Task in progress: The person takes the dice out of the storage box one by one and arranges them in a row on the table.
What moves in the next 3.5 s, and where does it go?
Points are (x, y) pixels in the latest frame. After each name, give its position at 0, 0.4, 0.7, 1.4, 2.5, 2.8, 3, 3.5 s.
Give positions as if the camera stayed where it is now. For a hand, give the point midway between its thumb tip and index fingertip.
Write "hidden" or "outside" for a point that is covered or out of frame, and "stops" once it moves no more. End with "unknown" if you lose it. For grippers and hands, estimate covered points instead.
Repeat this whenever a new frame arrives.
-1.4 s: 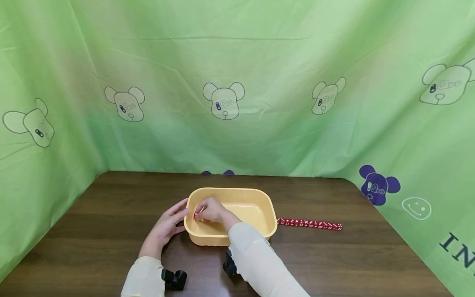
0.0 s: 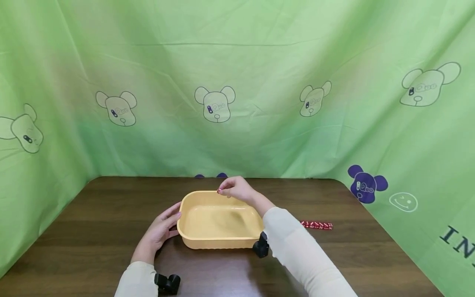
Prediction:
small red die with white pips: (220, 191) (238, 187) (253, 184) (293, 188) (334, 217) (334, 223) (335, 225) hidden
right hand: (232, 192) (251, 188) (265, 185) (308, 189) (348, 219) (350, 225) (349, 227) unknown

